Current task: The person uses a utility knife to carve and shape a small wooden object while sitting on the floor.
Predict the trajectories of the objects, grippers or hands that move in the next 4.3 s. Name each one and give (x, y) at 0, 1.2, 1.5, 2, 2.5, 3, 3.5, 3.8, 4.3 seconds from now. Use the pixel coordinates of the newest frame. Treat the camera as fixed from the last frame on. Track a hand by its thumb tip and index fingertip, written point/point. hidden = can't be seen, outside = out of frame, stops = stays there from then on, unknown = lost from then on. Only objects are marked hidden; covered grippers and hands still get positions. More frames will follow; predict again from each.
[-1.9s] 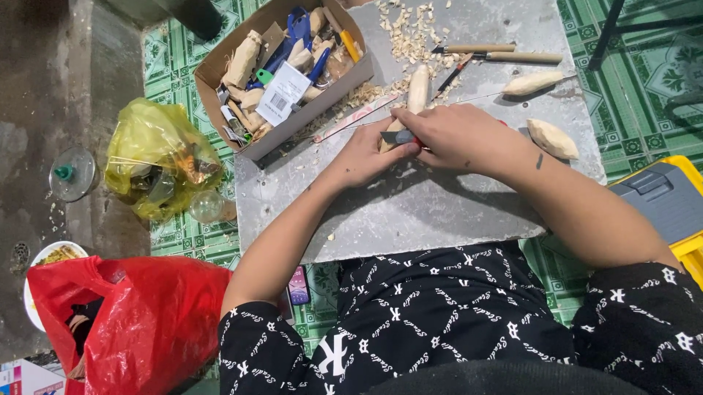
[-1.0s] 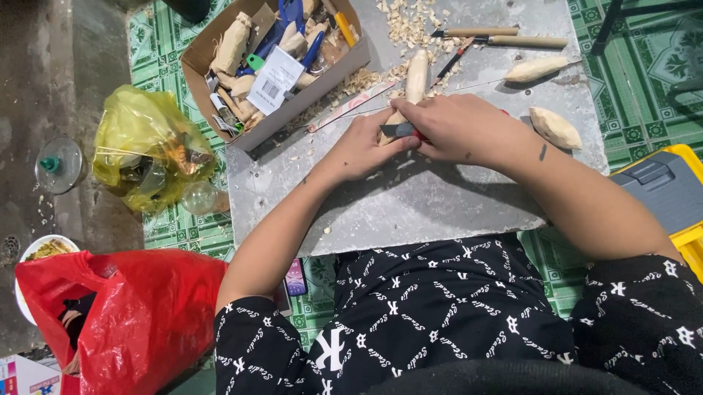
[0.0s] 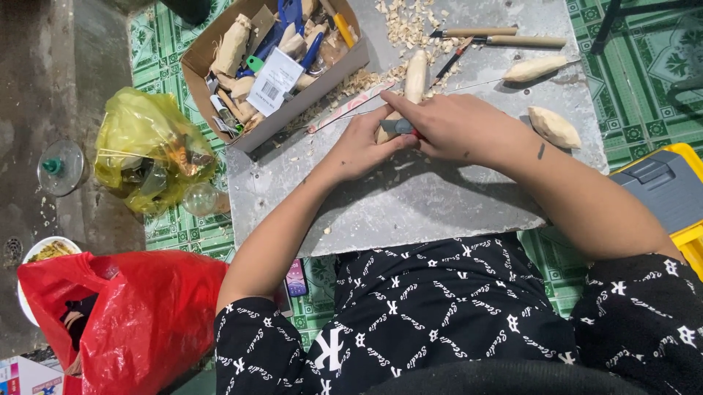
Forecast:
red utility knife: (416, 131) (410, 108) (408, 113) (405, 112) (405, 100) (406, 101) (404, 105) (405, 107) (404, 111)
small pale wooden carving piece: (388, 127) (369, 102) (366, 105) (364, 104) (362, 94) (364, 90) (368, 93) (368, 93) (372, 99)
left hand: (413, 139)/(402, 130) (387, 101)/(384, 106) (395, 118)/(387, 104) (401, 123)/(375, 116) (398, 111)/(385, 85) (376, 81)/(377, 104) (370, 85)/(367, 112) (370, 89)/(364, 116) (379, 97)/(370, 122)
right hand: (420, 138)/(392, 96) (407, 121)/(391, 78) (405, 128)/(390, 88) (406, 125)/(389, 78) (394, 109)/(404, 57) (403, 116)/(403, 72) (405, 122)/(402, 82) (407, 122)/(403, 85) (408, 127)/(405, 92)

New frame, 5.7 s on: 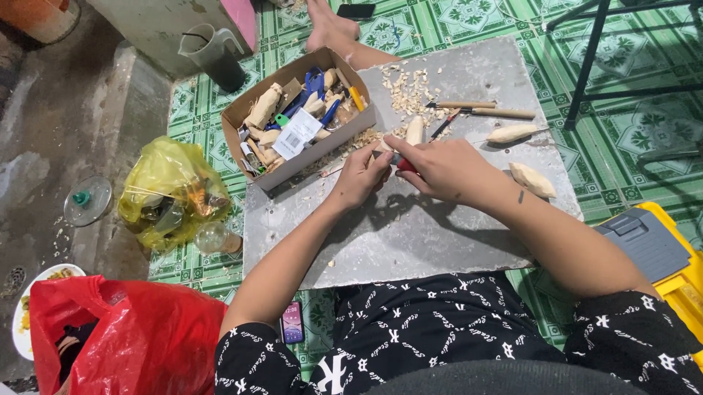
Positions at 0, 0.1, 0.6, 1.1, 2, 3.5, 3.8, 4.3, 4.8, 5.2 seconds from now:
right hand: (407, 171)/(391, 139) (407, 170)/(392, 139) (410, 170)/(391, 137) (415, 171)/(391, 139) (413, 172)/(393, 140) (414, 174)/(397, 144) (417, 173)/(396, 144) (418, 175)/(399, 149) (416, 175)/(401, 151) (415, 175)/(403, 153)

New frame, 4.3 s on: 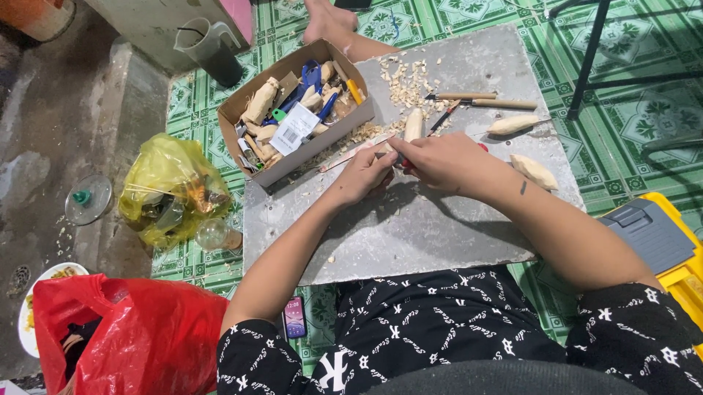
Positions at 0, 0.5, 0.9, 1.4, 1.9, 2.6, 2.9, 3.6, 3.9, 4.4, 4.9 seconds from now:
left hand: (396, 155)/(393, 170) (394, 155)/(393, 170) (393, 155)/(390, 171) (394, 155)/(387, 174) (396, 156)/(387, 175) (399, 159)/(391, 178) (400, 161)/(392, 178) (404, 166)/(393, 180) stops
right hand: (416, 170)/(396, 143) (414, 169)/(399, 146) (413, 170)/(401, 148) (414, 170)/(401, 149) (415, 171)/(399, 147) (414, 173)/(408, 158) (414, 174)/(411, 162) (419, 176)/(413, 163) (419, 176)/(415, 163) stops

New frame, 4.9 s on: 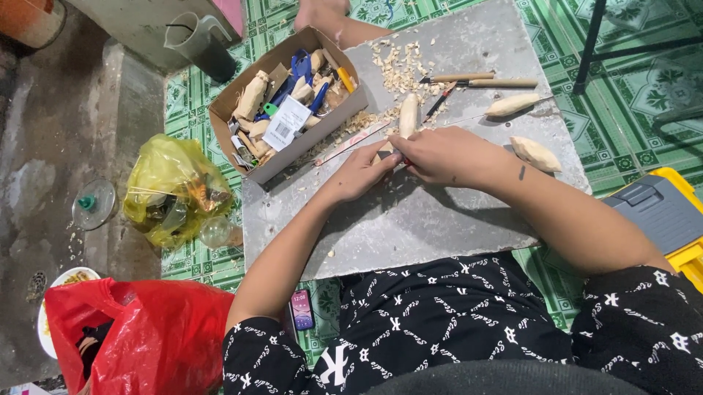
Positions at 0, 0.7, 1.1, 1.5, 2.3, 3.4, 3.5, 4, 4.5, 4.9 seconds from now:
red utility knife: (405, 161) (408, 163) (409, 164) (410, 165) (408, 165) (401, 154) (400, 153) (405, 147) stops
small pale wooden carving piece: (382, 154) (385, 155) (385, 156) (386, 156) (384, 156) (373, 150) (371, 150) (373, 143) stops
left hand: (399, 158)/(390, 171) (400, 158)/(391, 172) (401, 160)/(391, 171) (403, 164)/(393, 169) (402, 164)/(392, 167) (398, 158)/(388, 149) (398, 157)/(385, 150) (403, 153)/(385, 153) (404, 150)/(386, 150) (400, 155)/(386, 158)
right hand: (414, 166)/(412, 154) (415, 168)/(416, 155) (415, 170)/(417, 158) (416, 169)/(415, 157) (415, 168)/(412, 155) (402, 160)/(372, 120) (403, 157)/(371, 118) (398, 147)/(372, 109) (394, 146)/(371, 104) (393, 150)/(368, 104)

